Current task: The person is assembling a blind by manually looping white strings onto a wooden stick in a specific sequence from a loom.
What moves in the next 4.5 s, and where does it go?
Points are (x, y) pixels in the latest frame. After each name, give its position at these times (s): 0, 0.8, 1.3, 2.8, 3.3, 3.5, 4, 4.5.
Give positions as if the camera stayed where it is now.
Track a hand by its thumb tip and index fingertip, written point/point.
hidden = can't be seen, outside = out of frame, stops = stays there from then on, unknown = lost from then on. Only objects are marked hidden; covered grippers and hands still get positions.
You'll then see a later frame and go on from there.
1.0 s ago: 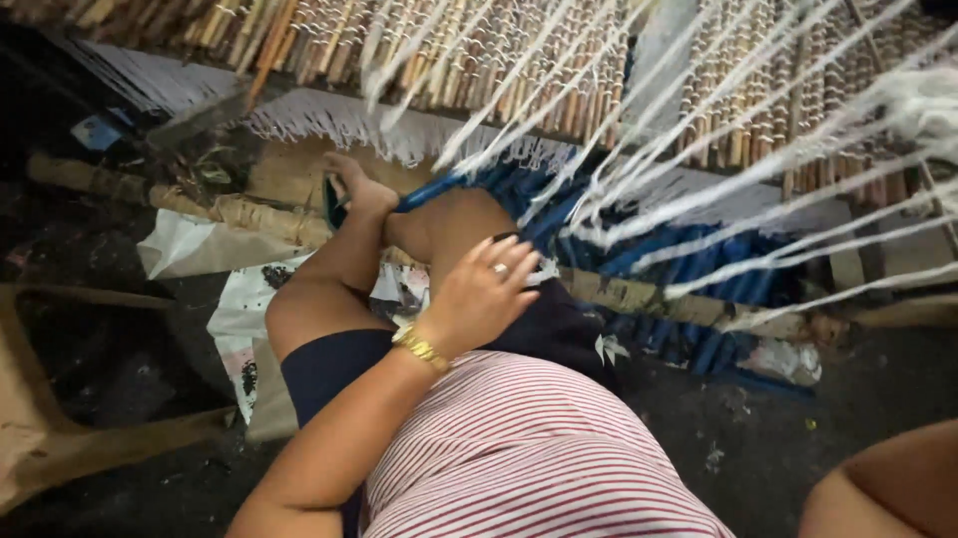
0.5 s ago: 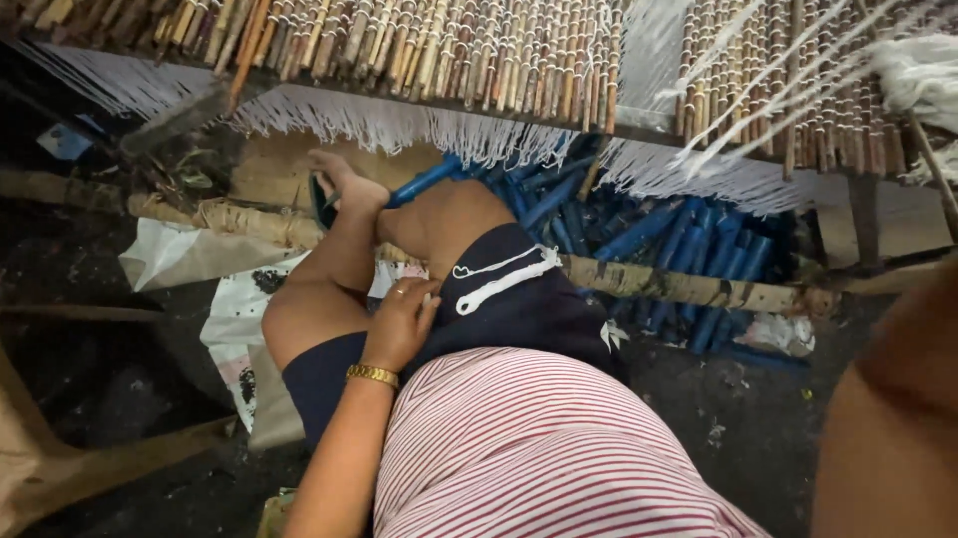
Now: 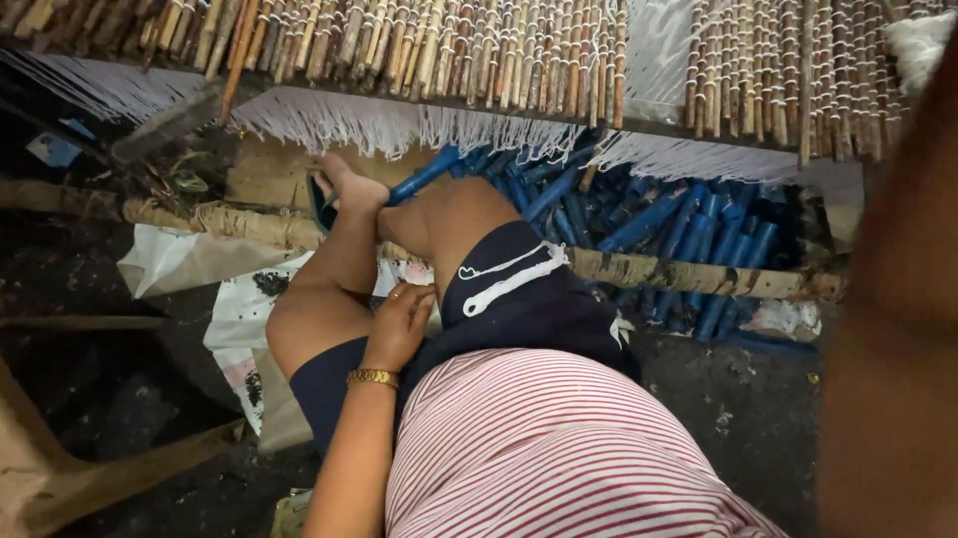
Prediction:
small hank of white string loops: (512, 281) (512, 281) (512, 281) (497, 271) (422, 289) (403, 289) (387, 293) (99, 330)
thin orange-brown wooden stick: (239, 48) (239, 48) (239, 48) (239, 48) (239, 48) (202, 35) (359, 147) (463, 221)
left hand: (430, 297)/(435, 289) (422, 298)/(429, 289) (420, 300)/(425, 291) (463, 308)/(458, 302) (455, 298)/(458, 301) (453, 296)/(454, 303) (454, 303)/(445, 308) (276, 252)/(281, 252)
right hand: (893, 4)/(879, 2) (631, 106)/(636, 79) (630, 110)/(612, 97) (502, 307)/(497, 309) (320, 170)/(304, 173) (236, 106)/(227, 120) (353, 250)/(344, 231) (622, 223)/(616, 214)

